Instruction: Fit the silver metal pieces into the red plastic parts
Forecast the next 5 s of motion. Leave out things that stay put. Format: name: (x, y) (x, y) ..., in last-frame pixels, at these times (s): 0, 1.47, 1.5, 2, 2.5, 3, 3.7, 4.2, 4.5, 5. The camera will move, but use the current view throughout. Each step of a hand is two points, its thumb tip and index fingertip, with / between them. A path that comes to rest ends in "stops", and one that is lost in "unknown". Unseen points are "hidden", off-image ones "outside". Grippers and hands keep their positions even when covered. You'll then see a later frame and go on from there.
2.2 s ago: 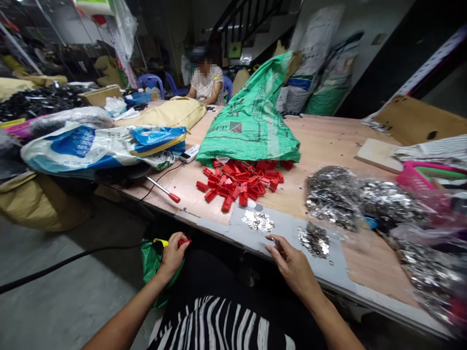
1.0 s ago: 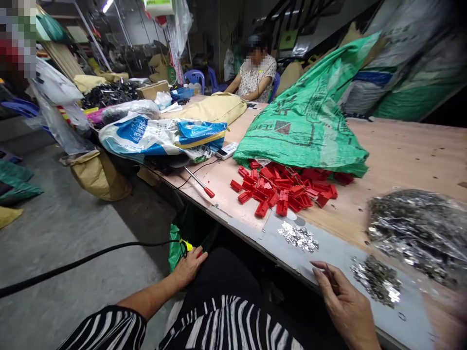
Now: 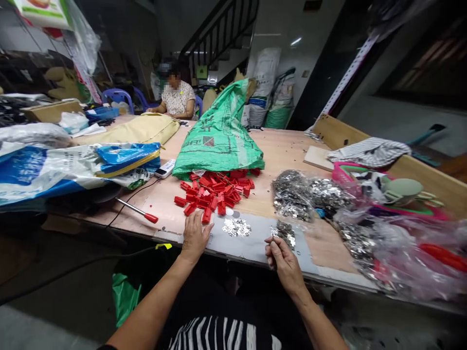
red plastic part: (207, 216) (199, 220) (199, 220) (224, 233) (240, 239) (244, 244) (247, 256) (248, 261) (247, 262) (249, 271)
small yellow-handled pick tool: (274, 242) hidden hidden (284, 231) (279, 237) (273, 236) (269, 255) (269, 260) stops
small silver metal piece: hidden hidden hidden (278, 225) (263, 242) (259, 235) (254, 249) (253, 253) hidden hidden
left hand: (211, 222)/(205, 211) (202, 220)/(203, 215) (202, 220)/(203, 215) (230, 237)/(221, 222) (243, 245)/(241, 234) (242, 240)/(244, 229) (245, 249)/(253, 240) (247, 253)/(255, 245) (246, 254)/(254, 244) (250, 261)/(254, 247)
right hand: (270, 241)/(266, 241) (277, 234)/(276, 235) (277, 233)/(275, 235) (280, 228)/(278, 228) (265, 238)/(264, 239) (261, 234)/(259, 234) (258, 251)/(255, 251) (257, 255)/(254, 257) (261, 254)/(257, 258) (253, 260)/(261, 264)

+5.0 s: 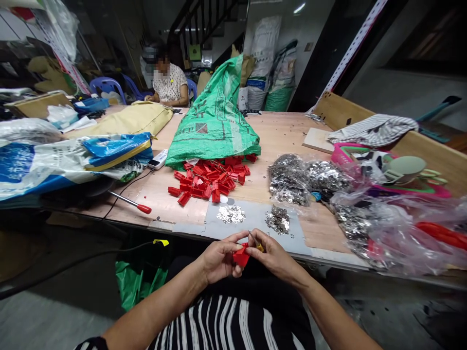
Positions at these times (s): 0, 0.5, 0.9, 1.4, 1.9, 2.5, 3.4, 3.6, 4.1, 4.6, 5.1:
red plastic part: (242, 256) (239, 240) (239, 247) (230, 242) (216, 233) (219, 227) (228, 224) (229, 227) (223, 228) stops
small yellow-handled pick tool: (258, 244) (258, 237) (258, 242) (256, 232) (251, 212) (248, 210) (245, 230) (245, 232) (241, 236) stops
small silver metal piece: hidden hidden hidden hidden hidden (243, 215) (237, 231) (237, 233) hidden hidden hidden
left hand: (242, 246)/(248, 233) (242, 246)/(246, 234) (243, 253)/(244, 242) (233, 248)/(226, 233) (220, 236)/(217, 220) (223, 232)/(219, 219) (231, 226)/(230, 211) (232, 230)/(232, 215) (227, 235)/(230, 222) stops
right hand: (245, 245)/(254, 248) (245, 236)/(249, 234) (247, 245)/(246, 237) (247, 232)/(247, 230) (249, 215)/(246, 214) (245, 214)/(245, 215) (237, 231)/(238, 237) (239, 235)/(238, 235) (240, 238)/(234, 235) (238, 236)/(232, 235) (240, 233)/(236, 232)

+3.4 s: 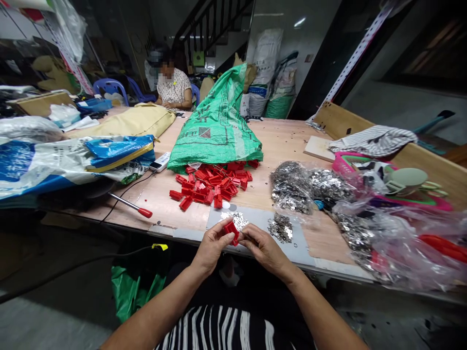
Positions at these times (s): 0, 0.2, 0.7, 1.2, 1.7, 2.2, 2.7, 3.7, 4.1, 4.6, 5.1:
small yellow-handled pick tool: (248, 238) (249, 240) (244, 244) (240, 243) (243, 240) (258, 232) stops
left hand: (235, 233)/(233, 218) (236, 238)/(235, 221) (229, 242)/(232, 229) (231, 242)/(234, 227) (230, 242)/(231, 228) (228, 239)/(228, 226) stops
right hand: (240, 238)/(242, 244) (242, 243)/(241, 243) (242, 246)/(236, 242) (241, 244)/(234, 243) (243, 240)/(238, 239) (257, 233)/(252, 230) stops

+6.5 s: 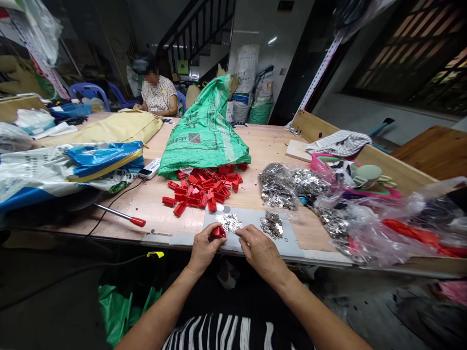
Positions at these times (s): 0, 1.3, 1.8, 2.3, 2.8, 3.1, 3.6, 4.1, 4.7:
red plastic part: (219, 232) (219, 236) (225, 239) (226, 245) (224, 250) (185, 266) (134, 269) hidden hidden
red plastic part: (180, 208) (180, 208) (180, 208) (180, 208) (180, 208) (180, 208) (180, 208) (180, 208) (189, 221)
small yellow-handled pick tool: (239, 234) (245, 232) (244, 239) (241, 244) (240, 238) (248, 235) (241, 228) (245, 229) (246, 230)
left hand: (225, 238)/(222, 225) (225, 242)/(221, 229) (220, 233)/(220, 234) (221, 238)/(225, 238) (219, 243)/(219, 247) (184, 257)/(179, 268) (138, 268)/(138, 266) (179, 228)/(181, 216) (188, 225)/(190, 216)
right hand: (242, 239)/(235, 234) (246, 239)/(238, 227) (244, 240)/(236, 231) (237, 248)/(226, 237) (240, 235)/(234, 242) (243, 235)/(242, 236) (235, 231)/(238, 231) (239, 231)/(241, 230) (241, 230)/(240, 231)

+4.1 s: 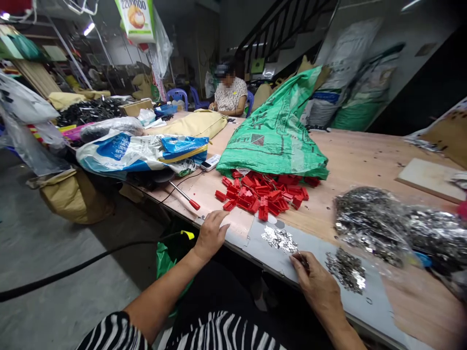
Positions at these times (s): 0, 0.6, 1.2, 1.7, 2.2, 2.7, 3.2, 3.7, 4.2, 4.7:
red plastic part: (230, 205) (237, 223) (272, 258) (273, 265) (277, 282) (276, 270) (274, 263) (271, 260) (271, 242) (283, 258)
small yellow-handled pick tool: (302, 260) (303, 261) (290, 271) (287, 279) (292, 291) (343, 277) (328, 272) (316, 274) (323, 273) (306, 269)
small silver metal piece: hidden hidden hidden hidden hidden hidden (315, 263) (307, 270) (309, 270) (292, 261)
left hand: (226, 226)/(230, 215) (235, 227)/(239, 219) (271, 247)/(275, 243) (279, 253)/(284, 244) (285, 274)/(288, 265) (282, 281)/(271, 258) (280, 274)/(274, 254) (277, 269)/(277, 253) (274, 248)/(282, 238) (288, 268)/(291, 252)
right hand: (293, 258)/(294, 258) (296, 258)/(293, 257) (283, 264)/(279, 266) (290, 280)/(277, 273) (282, 296)/(281, 297) (339, 277)/(338, 276) (322, 267)/(317, 267) (313, 271)/(310, 272) (315, 269)/(312, 270) (297, 265)/(293, 266)

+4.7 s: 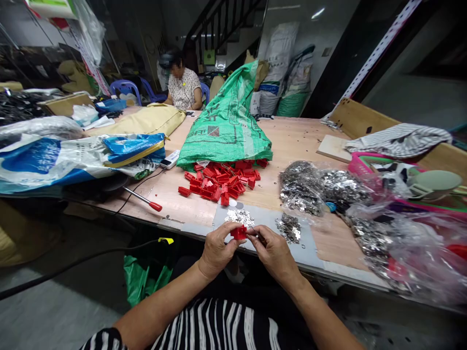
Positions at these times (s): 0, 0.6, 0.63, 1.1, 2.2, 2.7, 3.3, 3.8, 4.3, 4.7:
red plastic part: (239, 232) (239, 235) (239, 235) (240, 245) (227, 233) (228, 232) (227, 234) (228, 234) (225, 232) (229, 233)
small yellow-handled pick tool: (257, 235) (262, 234) (264, 234) (261, 243) (248, 240) (250, 234) (241, 241) (238, 240) (260, 224) (257, 216)
left hand: (243, 239)/(244, 225) (243, 243)/(241, 228) (243, 243)/(242, 229) (246, 250)/(248, 238) (230, 238)/(233, 226) (231, 238)/(234, 227) (229, 240)/(234, 229) (229, 240)/(236, 227) (230, 234)/(225, 226) (224, 226)/(226, 228)
right hand: (250, 234)/(248, 236) (253, 234)/(248, 233) (254, 234)/(250, 232) (246, 242)/(252, 241) (246, 241)/(240, 236) (250, 235)/(243, 230) (240, 241)/(234, 240) (238, 240)/(233, 242) (259, 229)/(253, 224) (255, 218)/(254, 218)

